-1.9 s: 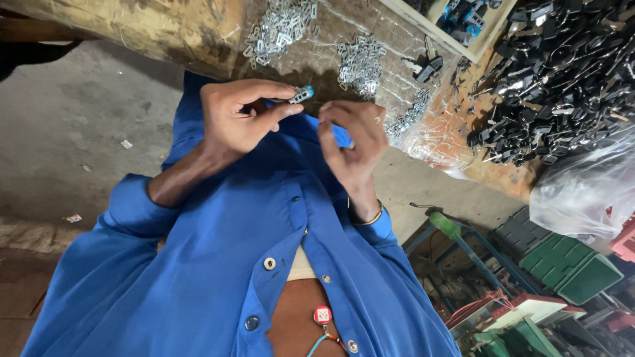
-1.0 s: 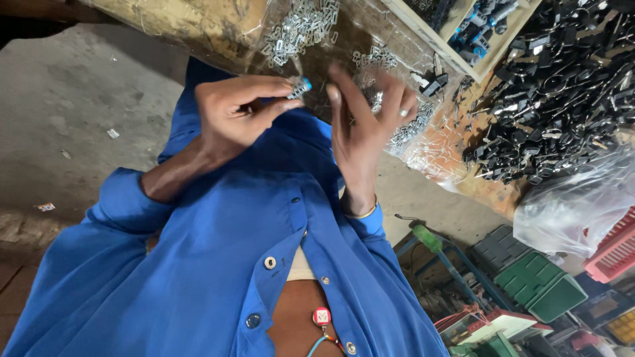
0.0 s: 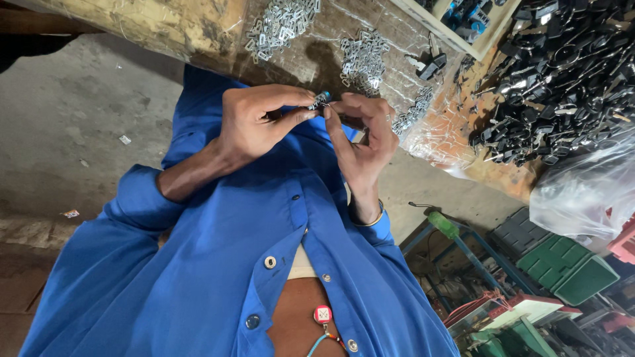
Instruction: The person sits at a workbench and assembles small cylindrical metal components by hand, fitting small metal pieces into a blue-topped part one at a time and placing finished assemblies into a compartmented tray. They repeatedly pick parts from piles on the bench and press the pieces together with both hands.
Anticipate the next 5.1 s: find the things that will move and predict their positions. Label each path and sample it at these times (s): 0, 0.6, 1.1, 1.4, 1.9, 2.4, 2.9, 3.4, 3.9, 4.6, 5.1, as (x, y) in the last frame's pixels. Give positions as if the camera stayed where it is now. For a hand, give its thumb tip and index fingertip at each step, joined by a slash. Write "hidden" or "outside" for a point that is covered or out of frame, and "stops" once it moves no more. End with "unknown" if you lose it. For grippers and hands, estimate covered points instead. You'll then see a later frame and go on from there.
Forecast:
blue-topped metal lock cylinder: (319, 100) (314, 102) (312, 101) (312, 99) (317, 126) (310, 110) (322, 108) (326, 112) (321, 109) (323, 107) (328, 107)
left hand: (311, 113)/(309, 98) (306, 112)/(302, 97) (304, 113)/(300, 98) (304, 112)/(300, 96) (307, 132)/(307, 120) (300, 121)/(298, 107) (312, 119)/(311, 102) (315, 122)/(315, 107) (312, 119)/(308, 105) (315, 120)/(310, 104) (312, 121)/(316, 108)
right hand: (329, 112)/(344, 99) (326, 123)/(339, 109) (336, 117)/(341, 108) (322, 112)/(327, 105) (337, 135)/(343, 122) (345, 142)/(354, 139) (335, 126)/(348, 116) (332, 125)/(342, 114) (333, 134)/(352, 118) (334, 120)/(338, 115) (329, 124)/(343, 117)

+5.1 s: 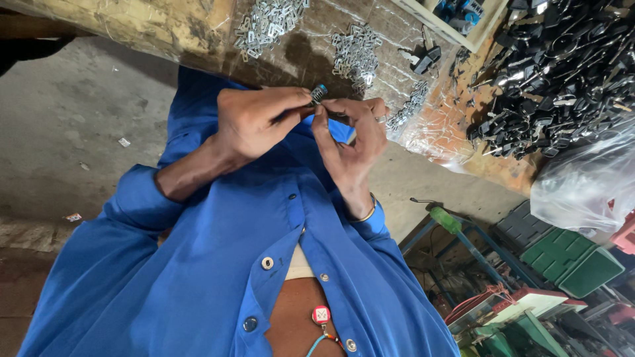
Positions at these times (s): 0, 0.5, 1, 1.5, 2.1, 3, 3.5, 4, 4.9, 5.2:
blue-topped metal lock cylinder: (317, 94) (317, 107) (317, 121) (306, 112) (293, 122) (287, 128) stops
black-headed keys on a ring: (424, 58) (424, 58) (409, 142) (326, 114) (318, 125) (307, 132) (310, 128) (329, 125) (364, 120) (315, 130)
left hand: (302, 109)/(305, 95) (312, 138)/(320, 127) (311, 126)/(314, 114) (298, 118)/(300, 103) (282, 119)/(291, 96) (276, 127)/(261, 118) (282, 125)/(271, 115) (282, 127)/(263, 117) (272, 123)/(249, 113) (283, 132)/(276, 115)
right hand: (319, 111)/(332, 103) (325, 131)/(332, 122) (413, 133)/(423, 126) (326, 124)/(335, 114) (315, 136)/(318, 124) (305, 137)/(305, 125) (307, 132)/(310, 122) (305, 138)/(304, 126) (352, 126)/(340, 113) (292, 139)/(300, 114)

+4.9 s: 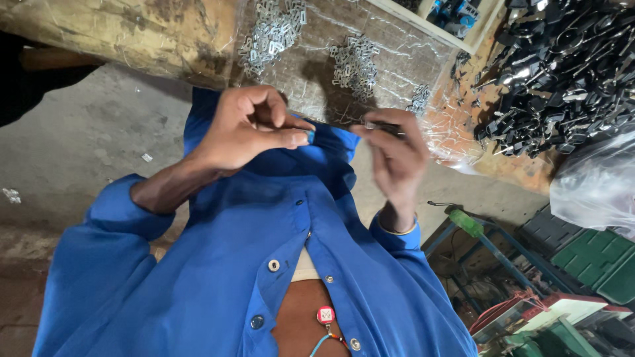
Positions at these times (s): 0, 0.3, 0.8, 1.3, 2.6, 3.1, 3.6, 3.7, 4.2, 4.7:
blue-topped metal lock cylinder: (308, 137) (312, 138) (316, 137) (313, 132) (294, 133) hidden hidden hidden hidden hidden
black-headed keys on a ring: (382, 129) (335, 140) (345, 134) (354, 128) hidden hidden hidden hidden hidden hidden
black-headed keys on a ring: hidden hidden hidden hidden hidden hidden hidden hidden (495, 116) (424, 82)
left hand: (295, 135)/(274, 126) (305, 142)/(299, 127) (309, 137)/(309, 122) (303, 131)/(268, 119) (288, 134)/(248, 129) (296, 174)/(277, 156) (353, 111)/(354, 98) (366, 91)/(365, 77) (427, 40)/(428, 3) (445, 21)/(434, 8)
right hand: (370, 134)/(359, 123) (313, 148)/(321, 125) (319, 147)/(330, 129) (358, 137)/(364, 114) (311, 151)/(312, 142) (464, 98)/(456, 96) outside outside (478, 90)/(484, 107) (408, 82)/(422, 78)

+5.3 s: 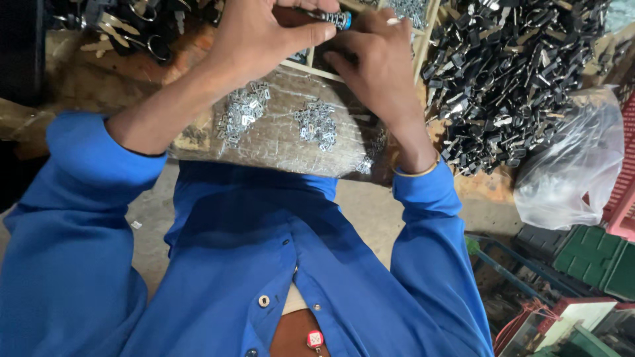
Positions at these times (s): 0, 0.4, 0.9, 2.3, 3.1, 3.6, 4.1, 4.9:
blue-topped metal lock cylinder: (335, 19) (340, 37) (342, 52) (362, 51) (358, 55) (350, 61) stops
left hand: (329, 32)/(330, 7) (334, 50)/(336, 27) (340, 64)/(336, 46) (353, 63)/(351, 47) (353, 69)/(347, 53) (352, 72)/(347, 54) (346, 68)/(347, 49) (342, 67)/(339, 52)
right hand: (338, 55)/(343, 44) (359, 45)/(365, 35) (355, 51)/(353, 45) (375, 49)/(375, 43) (370, 51)/(377, 45) (358, 60)/(364, 51) (371, 52)/(378, 46) (372, 55)/(374, 49)

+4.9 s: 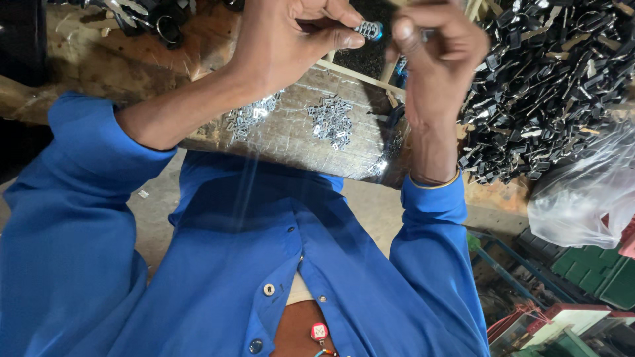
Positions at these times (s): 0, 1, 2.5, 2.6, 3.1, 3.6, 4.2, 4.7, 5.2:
blue-topped metal lock cylinder: (369, 30) (373, 22) (368, 27) (368, 27) (378, 29) (355, 58) (294, 152) (299, 146) (304, 146)
left hand: (355, 39)/(353, 21) (359, 35)/(356, 16) (357, 40)/(356, 23) (357, 40)/(357, 23) (359, 37)/(350, 29) (320, 69)/(320, 68) (289, 159)/(287, 146) (294, 157)/(289, 145) (296, 157)/(294, 146)
right hand: (391, 27)/(394, 19) (380, 28)/(382, 8) (380, 33)/(388, 20) (388, 30)/(396, 19) (417, 81)/(419, 65) (367, 142)/(380, 131) (323, 170)/(330, 162) (327, 156)/(333, 150) (312, 154)/(320, 143)

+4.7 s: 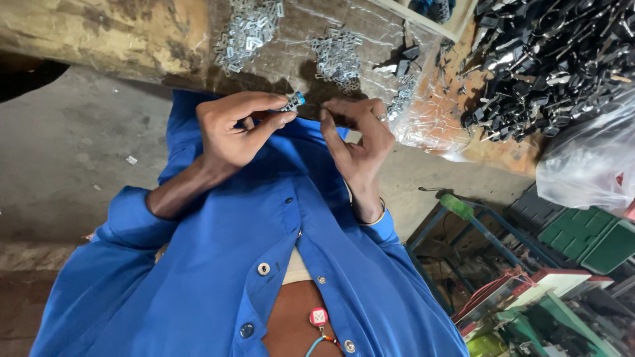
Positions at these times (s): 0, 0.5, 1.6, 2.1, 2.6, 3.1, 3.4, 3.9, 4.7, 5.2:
blue-topped metal lock cylinder: (293, 102) (299, 103) (284, 91) (296, 95) (296, 97) (285, 95) (300, 102) (303, 102) (259, 87) (294, 98)
left hand: (287, 116)/(281, 101) (289, 116)/(287, 102) (278, 105)/(269, 88) (289, 109)/(283, 93) (290, 111)/(286, 95) (278, 110)/(272, 94) (292, 116)/(289, 101) (292, 116)/(291, 103) (254, 102)/(245, 89) (291, 112)/(285, 96)
right hand: (326, 114)/(332, 107) (309, 112)/(317, 97) (309, 119)/(311, 101) (318, 114)/(322, 108) (308, 107)/(317, 97) (310, 123)/(309, 112) (326, 112)/(325, 101) (308, 114)/(318, 98) (290, 117)/(290, 105) (315, 108)/(317, 100)

